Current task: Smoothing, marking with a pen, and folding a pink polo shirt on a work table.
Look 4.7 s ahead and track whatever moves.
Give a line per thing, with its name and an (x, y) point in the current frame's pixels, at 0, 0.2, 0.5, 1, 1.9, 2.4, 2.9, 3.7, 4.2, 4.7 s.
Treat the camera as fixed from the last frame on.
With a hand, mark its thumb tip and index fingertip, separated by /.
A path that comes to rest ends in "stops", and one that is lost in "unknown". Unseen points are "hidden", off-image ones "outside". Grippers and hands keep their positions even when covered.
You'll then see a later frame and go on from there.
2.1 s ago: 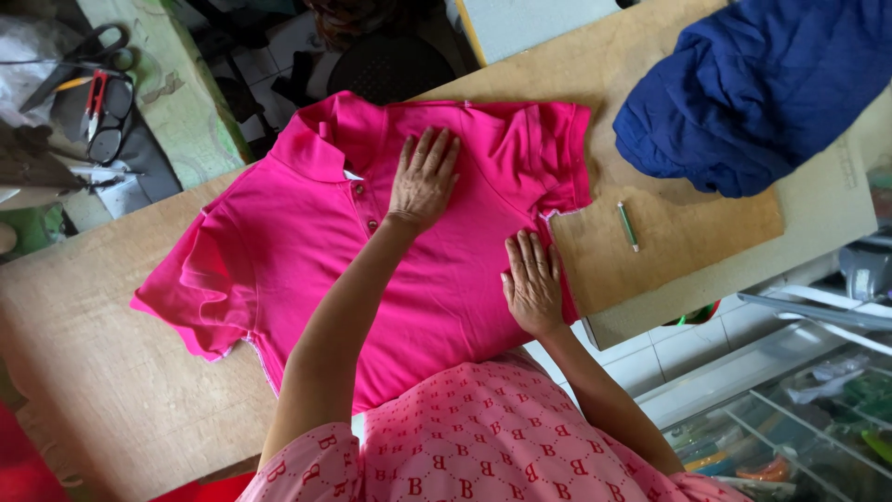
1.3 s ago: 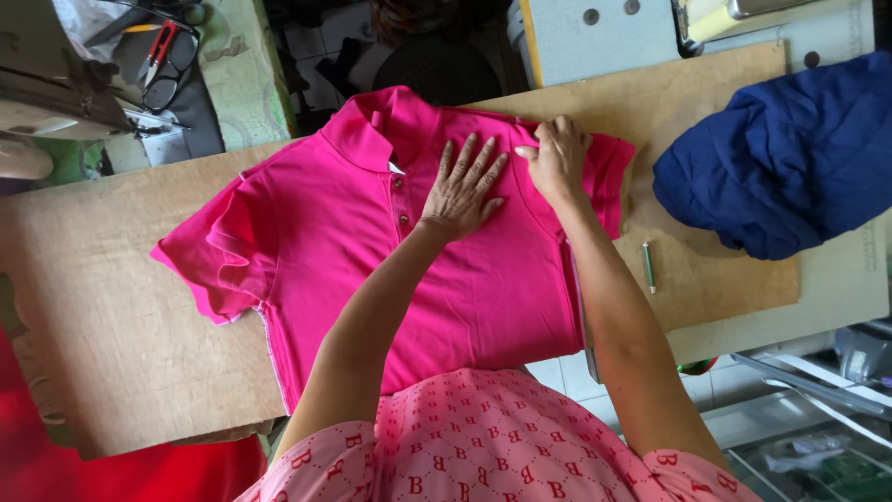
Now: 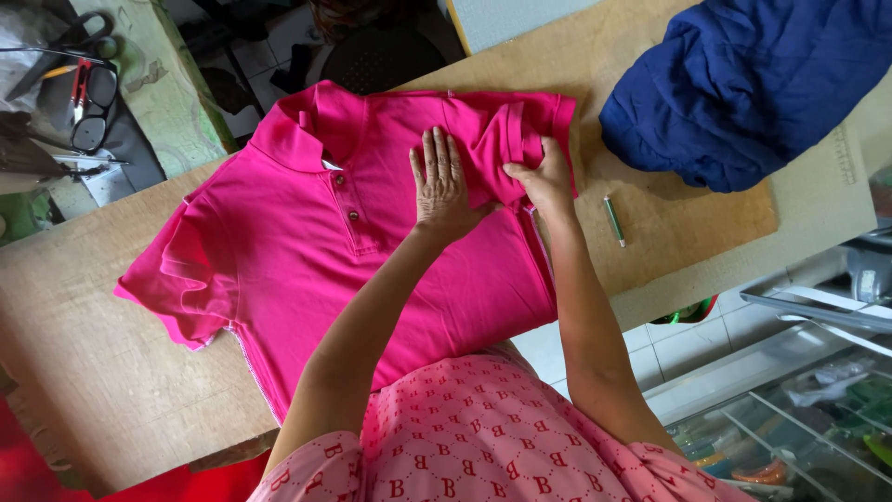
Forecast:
green marking pen: (613, 220) (613, 220) (613, 220) (613, 220) (613, 220) (614, 211) (545, 219) (579, 169) (463, 90) (458, 87)
left hand: (501, 214)/(450, 136) (469, 163)/(449, 139) (407, 79)/(419, 92) (435, 127)/(424, 121) (439, 107)/(429, 104) (439, 110)/(429, 109) stops
right hand: (500, 163)/(526, 141) (511, 162)/(526, 145) (460, 210)/(434, 199) (490, 231)/(483, 211) (498, 236)/(491, 217) (600, 215)/(622, 199) (593, 193)/(600, 184) (555, 182)/(563, 174) (440, 101)/(446, 92) (442, 96)/(442, 89)

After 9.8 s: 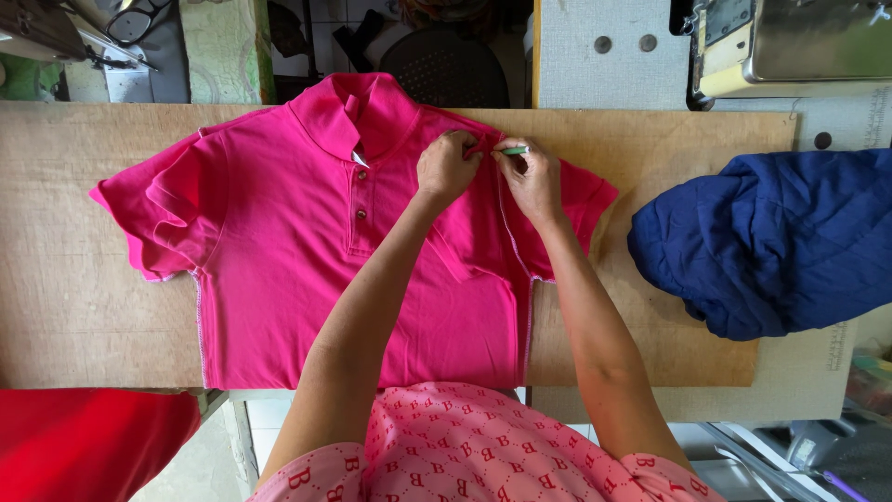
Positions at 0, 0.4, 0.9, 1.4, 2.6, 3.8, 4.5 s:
green marking pen: (511, 151) (528, 149) (528, 176) (515, 174) (526, 215) (520, 205) (553, 235)
left hand: (482, 156)/(476, 145) (479, 158)/(472, 135) (486, 186)/(481, 165) (483, 183)/(487, 163) (485, 203)/(487, 185) (485, 207)/(488, 186) (490, 228)/(498, 213)
right hand: (493, 151)/(496, 146) (511, 148)/(511, 142) (509, 173)/(511, 167) (496, 173)/(500, 169) (514, 211)/(512, 206) (503, 205)/(507, 198) (537, 235)/(539, 228)

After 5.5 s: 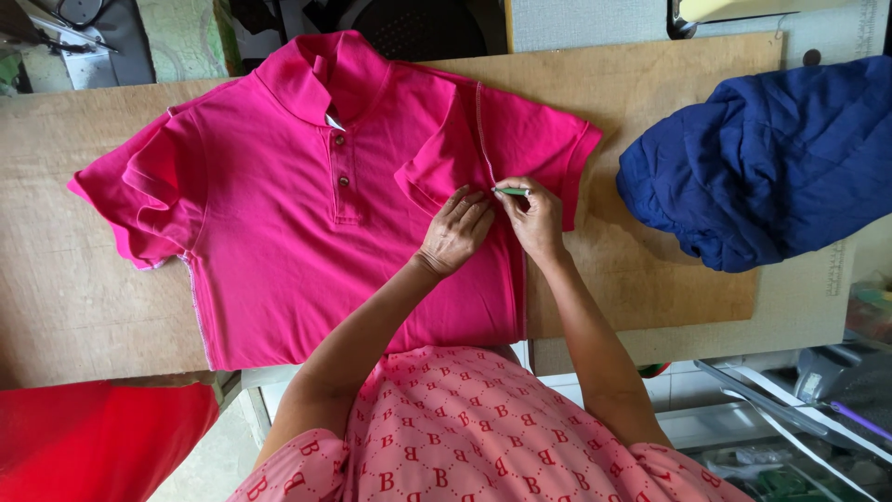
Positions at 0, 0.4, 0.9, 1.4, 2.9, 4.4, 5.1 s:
green marking pen: (511, 191) (513, 189) (522, 241) (524, 237) (526, 220) (538, 243) (530, 230)
left hand: (491, 214)/(491, 211) (491, 224)/(492, 213) (498, 218)/(498, 215) (508, 223)/(506, 222) (496, 228)/(498, 223) (507, 198)/(507, 205) (508, 201)/(514, 200)
right hand: (496, 189)/(497, 184) (498, 194)/(499, 189) (499, 240)/(515, 235) (508, 236)/(520, 236) (515, 221)/(513, 217) (529, 247)/(524, 246) (507, 232)/(522, 232)

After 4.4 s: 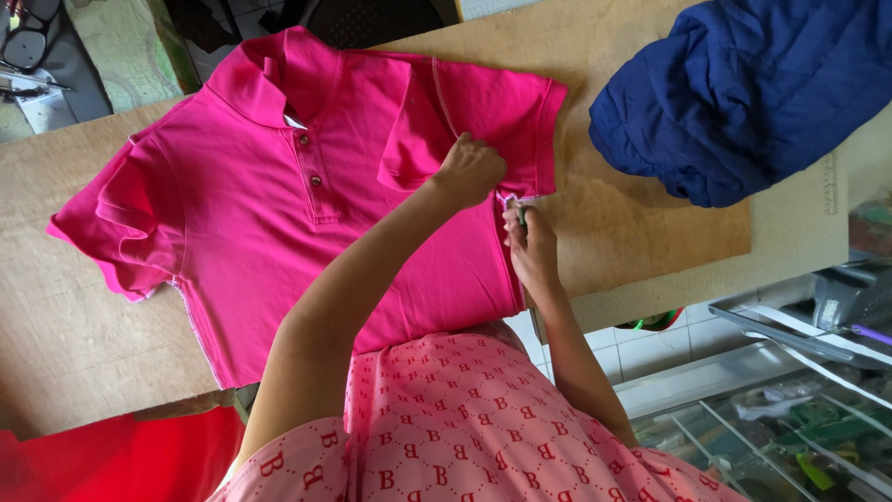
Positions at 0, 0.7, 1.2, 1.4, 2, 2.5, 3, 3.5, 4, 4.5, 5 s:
green marking pen: (520, 213) (513, 204) (513, 200) (519, 209) (495, 245) (479, 252) (460, 270) (490, 252) (511, 253) (560, 247) (543, 244)
left hand: (484, 175)/(486, 181) (484, 176)/(490, 175) (497, 285)/(495, 234) (499, 296)/(505, 248) (421, 345)/(425, 297) (264, 373)/(232, 339) (229, 324)/(184, 301) (296, 318)/(256, 290) (488, 287)/(491, 241) (496, 268)/(497, 224) (425, 299)/(409, 266)
right hand: (512, 218)/(506, 218) (489, 208)/(505, 206) (491, 210)/(508, 205) (497, 216)/(512, 207) (499, 228)/(499, 222) (503, 229)/(495, 220) (496, 244)/(486, 236) (502, 225)/(506, 217) (497, 232)/(519, 224) (550, 227)/(561, 219) (546, 224)/(554, 209)

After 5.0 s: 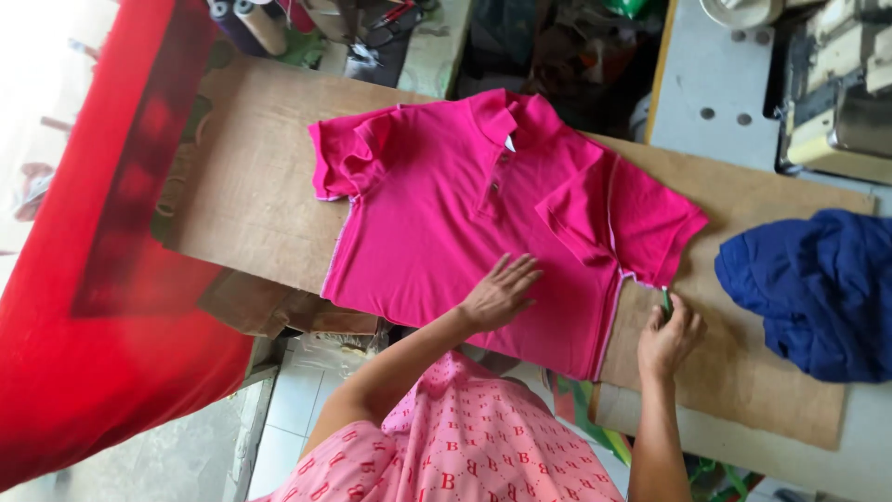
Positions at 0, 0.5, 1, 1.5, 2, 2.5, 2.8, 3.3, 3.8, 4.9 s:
green marking pen: (666, 303) (651, 291) (601, 271) hidden hidden hidden hidden hidden hidden hidden
left hand: (539, 303)/(544, 270) (362, 240)/(359, 222) (306, 203)/(302, 182) (310, 184)/(302, 164) (312, 180)/(302, 161) (315, 182)/(306, 164) (315, 181)/(308, 164) (315, 178)/(308, 161) (310, 177)/(301, 158) (300, 183)/(290, 169)
right hand: (658, 307)/(675, 293) (660, 294)/(678, 286) (553, 164)/(565, 143) outside outside outside outside outside outside (475, 185)/(476, 182)

